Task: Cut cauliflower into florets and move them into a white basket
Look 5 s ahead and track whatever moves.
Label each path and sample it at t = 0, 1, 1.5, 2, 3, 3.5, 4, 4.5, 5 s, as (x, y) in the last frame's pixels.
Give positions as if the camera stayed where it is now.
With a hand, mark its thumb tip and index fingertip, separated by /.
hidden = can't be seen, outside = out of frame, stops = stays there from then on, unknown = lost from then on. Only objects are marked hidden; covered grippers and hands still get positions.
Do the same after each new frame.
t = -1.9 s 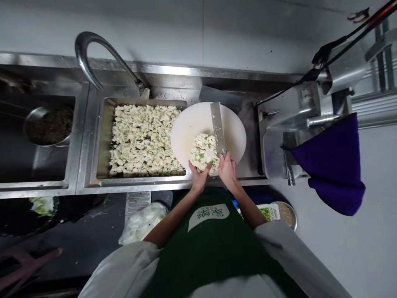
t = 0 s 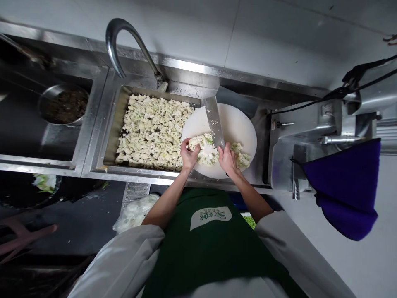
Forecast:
steel cleaver: (214, 123) (257, 135) (243, 126) (215, 122) (226, 125) (223, 132) (233, 133) (243, 133) (215, 142)
left hand: (198, 145)/(191, 140) (207, 143)/(208, 140) (206, 154)/(200, 146) (206, 152)/(203, 144) (206, 155)/(203, 146) (208, 153)/(200, 149) (213, 158)/(210, 144) (207, 159)/(205, 155) (207, 156)/(205, 155)
right hand: (218, 148)/(220, 146) (246, 155)/(249, 152) (233, 149)/(234, 146) (218, 143)/(218, 141) (223, 147)/(224, 144) (218, 156)/(218, 154) unknown

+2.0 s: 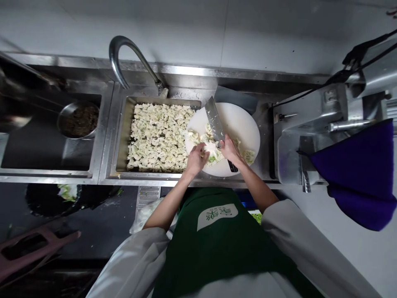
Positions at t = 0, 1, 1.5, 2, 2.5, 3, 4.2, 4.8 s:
steel cleaver: (215, 121) (227, 123) (225, 130) (234, 129) (244, 129) (217, 141) (216, 133) (188, 137)
cauliflower head with stalk: (210, 151) (211, 152) (209, 151) (211, 149) (212, 153) (209, 153) (180, 158) (186, 156)
left hand: (209, 151)/(205, 144) (210, 154)/(206, 145) (212, 152)/(203, 148) (216, 156)/(213, 143) (211, 158)/(208, 154) (210, 154)/(208, 154) (185, 156)/(176, 156) (189, 155)/(183, 153)
right hand: (220, 141)/(220, 139) (226, 145)/(227, 142) (221, 154)/(222, 153) unknown

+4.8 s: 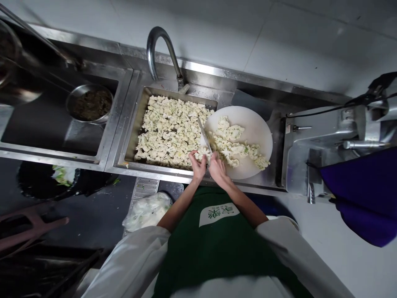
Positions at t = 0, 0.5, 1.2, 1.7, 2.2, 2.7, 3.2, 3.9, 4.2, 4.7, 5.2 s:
steel cleaver: (205, 137) (214, 136) (265, 145) (207, 135) (212, 120) (204, 125) (209, 106) (205, 115) (209, 109) (204, 118) (207, 107)
cauliflower head with stalk: (201, 156) (77, 192) hidden hidden hidden hidden hidden hidden hidden hidden hidden
cauliflower branch: (221, 148) (217, 149) (212, 151) (208, 160) (202, 157) (206, 149) (195, 139) (202, 136) (201, 140) (200, 139) (204, 141)
left hand: (204, 155)/(197, 152) (63, 188)/(77, 194) (220, 159)/(218, 147) (208, 160)/(209, 160) (209, 154)/(210, 154) (211, 147)/(211, 147) (203, 138)/(205, 135) (207, 136)/(208, 136) (206, 141)/(206, 141) (206, 142)/(207, 144) (212, 140)/(210, 140)
right hand: (211, 160)/(212, 156) (220, 150)/(223, 150) (262, 169)/(263, 168) (220, 159)/(221, 158) (219, 143)/(221, 142) (217, 143)/(219, 142) (217, 131)/(219, 130) (214, 133)/(215, 131) (215, 131)/(217, 131) (211, 139)/(213, 139) (218, 129)/(220, 127)

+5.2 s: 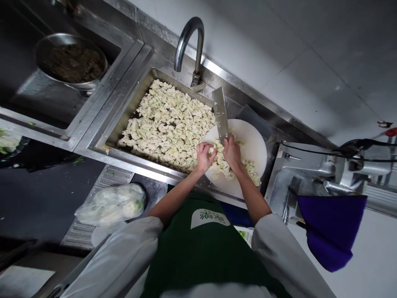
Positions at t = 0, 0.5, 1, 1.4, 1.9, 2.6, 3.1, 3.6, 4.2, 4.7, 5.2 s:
steel cleaver: (221, 116) (241, 119) (229, 130) (226, 130) (234, 119) (225, 125) (234, 142) (251, 139) (245, 146) (240, 149) (234, 149)
cauliflower sprig: hidden (218, 148) (216, 154) (217, 150) (214, 153) (211, 155) hidden hidden hidden hidden hidden
left hand: (215, 149)/(213, 148) (221, 150)/(222, 144) (220, 154)/(220, 151) (221, 154)/(221, 154) (220, 156)/(219, 156) (214, 158)/(215, 153) (219, 164)/(221, 162) (221, 164)/(226, 160) (225, 169)/(224, 165) (223, 168)/(224, 167) (223, 166)/(222, 168)
right hand: (226, 140)/(226, 138) (240, 144)/(240, 143) (230, 154)/(231, 152) (227, 154)/(227, 153) (230, 146)/(230, 144) (229, 146)/(229, 145) (233, 165)/(232, 164) (244, 164)/(243, 164) (238, 170)/(236, 168) (233, 170)/(231, 169) (226, 171)/(225, 170)

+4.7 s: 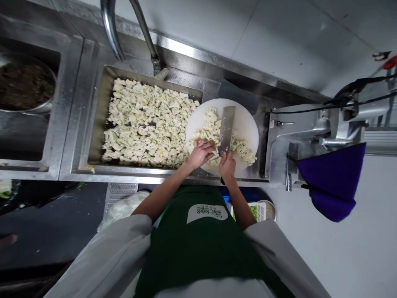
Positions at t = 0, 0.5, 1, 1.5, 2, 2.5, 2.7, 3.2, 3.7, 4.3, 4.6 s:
steel cleaver: (226, 130) (220, 132) (227, 110) (221, 87) (213, 92) (214, 84) (209, 79) (234, 81) (238, 90) (220, 85) (222, 91)
small cauliflower piece: (212, 152) (211, 152) (183, 130) hidden hidden hidden hidden hidden hidden hidden hidden
cauliflower floret: hidden hidden hidden hidden hidden hidden hidden (211, 110) (215, 115) (214, 116) (203, 118)
left hand: (214, 154)/(215, 152) (213, 152)/(213, 154) (189, 124)/(190, 126) (205, 119)/(205, 117) (211, 118)/(208, 119) (205, 115)/(206, 113) (204, 115)/(205, 114) (208, 113)/(212, 110) (213, 117)/(214, 114) (213, 115)/(212, 117) (208, 116)/(207, 117)
right hand: (224, 153)/(223, 153) (218, 156)/(218, 155) (226, 140)/(226, 138) (223, 119)/(223, 118) (215, 117)/(216, 116) (219, 112)/(220, 111) (214, 110)/(215, 110) (233, 109)/(234, 108) (237, 115)/(236, 115) (221, 114)/(221, 113) (224, 116)/(223, 116)

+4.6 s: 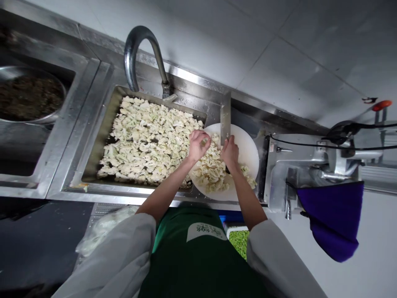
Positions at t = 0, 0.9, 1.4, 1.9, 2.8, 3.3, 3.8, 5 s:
steel cleaver: (226, 118) (225, 130) (242, 123) (214, 126) (253, 133) (238, 131) (235, 123) (239, 126)
left hand: (210, 140)/(209, 141) (213, 156)/(215, 156) (216, 155)/(215, 153) (214, 152)/(216, 155) (225, 155)/(228, 156) (225, 157)/(226, 157) (220, 152)/(225, 151) (226, 155)/(226, 154)
right hand: (226, 141)/(225, 140) (222, 155)/(222, 154) (237, 150)/(237, 148) (222, 152)/(222, 151) (250, 154)/(248, 154) (236, 153)/(234, 152) (239, 149)/(238, 147) (243, 143)/(241, 144)

